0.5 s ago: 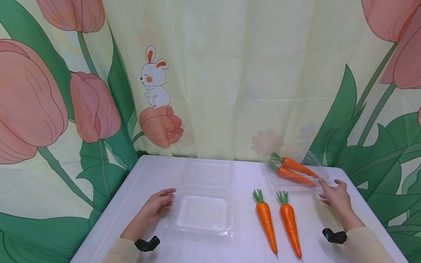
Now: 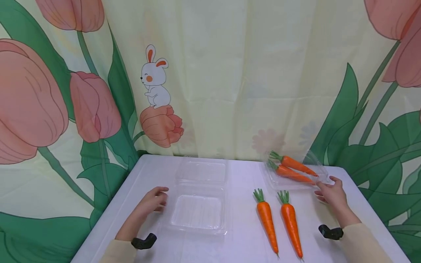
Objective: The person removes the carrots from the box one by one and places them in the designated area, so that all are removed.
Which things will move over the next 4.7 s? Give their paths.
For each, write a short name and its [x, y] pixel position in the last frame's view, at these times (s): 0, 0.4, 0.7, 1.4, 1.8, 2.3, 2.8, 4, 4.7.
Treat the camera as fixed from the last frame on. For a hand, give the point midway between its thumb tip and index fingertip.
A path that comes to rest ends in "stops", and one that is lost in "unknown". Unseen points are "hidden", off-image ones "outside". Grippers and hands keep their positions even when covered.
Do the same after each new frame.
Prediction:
clear plastic clamshell box: [199, 197] [200, 197] [198, 197] [195, 196] [187, 196] [177, 195] [170, 195] stops
clear plastic clamshell box: [295, 170] [289, 170] [283, 170] [271, 169] [265, 169] [255, 169] [248, 170] [247, 169] [244, 171]
orange carrot with green top: [266, 218] [266, 218] [266, 218] [266, 218] [266, 218] [266, 218] [266, 218] [269, 220] [282, 220]
orange carrot with green top: [295, 164] [290, 164] [284, 164] [273, 163] [267, 163] [256, 163] [250, 163] [247, 163] [246, 165]
orange carrot with green top: [290, 173] [284, 173] [279, 173] [267, 172] [261, 171] [252, 171] [245, 172] [244, 172] [242, 174]
left hand: [169, 194] [199, 189] [223, 195] [225, 200] [216, 200] [207, 199] [198, 199] [221, 182] [218, 181]
right hand: [331, 180] [325, 180] [318, 180] [303, 178] [296, 179] [283, 180] [276, 181] [265, 209] [277, 210]

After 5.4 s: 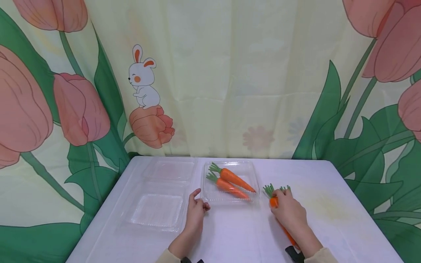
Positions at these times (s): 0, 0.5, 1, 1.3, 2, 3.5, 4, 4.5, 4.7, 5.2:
clear plastic clamshell box: [230, 183] [229, 195] [231, 197] [229, 197] [228, 196] [230, 198] [231, 198] [232, 197] [231, 197] [231, 193]
orange carrot with green top: [233, 178] [232, 190] [233, 194] [232, 192] [231, 191] [232, 193] stops
orange carrot with green top: [228, 188] [228, 200] [228, 203] [227, 202] [226, 201] [228, 203] [228, 203] [228, 208] stops
left hand: [203, 196] [198, 206] [201, 210] [203, 210] [202, 211] [198, 195] [201, 194] stops
right hand: [277, 204] [266, 208] [267, 211] [266, 211] [264, 215] [264, 218] [267, 213] [268, 197] [269, 186] [271, 169]

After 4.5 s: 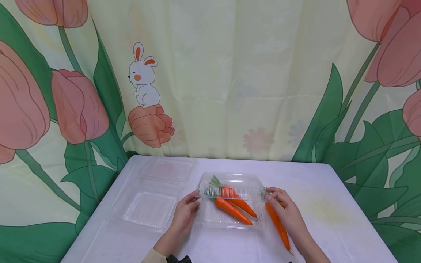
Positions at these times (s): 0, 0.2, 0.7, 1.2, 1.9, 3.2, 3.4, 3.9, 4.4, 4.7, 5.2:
right hand: [268, 199] [269, 189] [272, 171] [267, 164] [260, 170] [253, 181] [253, 179] [241, 186] [233, 198] stops

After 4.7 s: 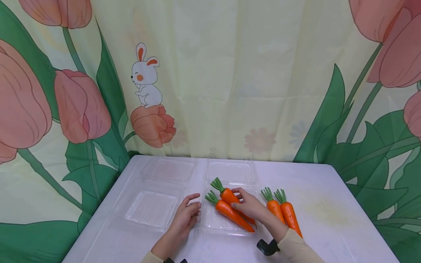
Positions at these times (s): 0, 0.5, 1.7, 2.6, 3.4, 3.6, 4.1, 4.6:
orange carrot with green top: [233, 200] [233, 200] [237, 197] [245, 193] [258, 194] [263, 195] [277, 199] [290, 203]
right hand: [233, 200] [233, 200] [238, 195] [246, 189] [261, 192] [266, 193] [280, 196] [293, 200]

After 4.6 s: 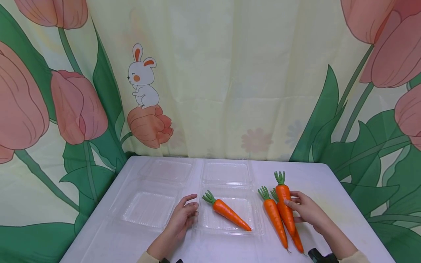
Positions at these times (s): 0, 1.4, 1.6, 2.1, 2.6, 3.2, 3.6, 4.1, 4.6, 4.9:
orange carrot with green top: [285, 202] [299, 213] stops
right hand: [289, 198] [304, 212] [304, 212] [305, 208] [306, 206] [294, 196] [271, 193] [254, 193] [245, 195] [238, 198]

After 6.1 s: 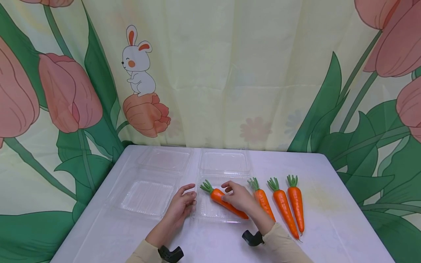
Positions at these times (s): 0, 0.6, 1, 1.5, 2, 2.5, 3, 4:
orange carrot with green top: [224, 200] [224, 200] [224, 200] [223, 200] [223, 199] [224, 196] [226, 192] [235, 189]
right hand: [223, 194] [222, 196] [222, 199] [221, 199] [221, 197] [222, 193] [225, 187] [234, 183]

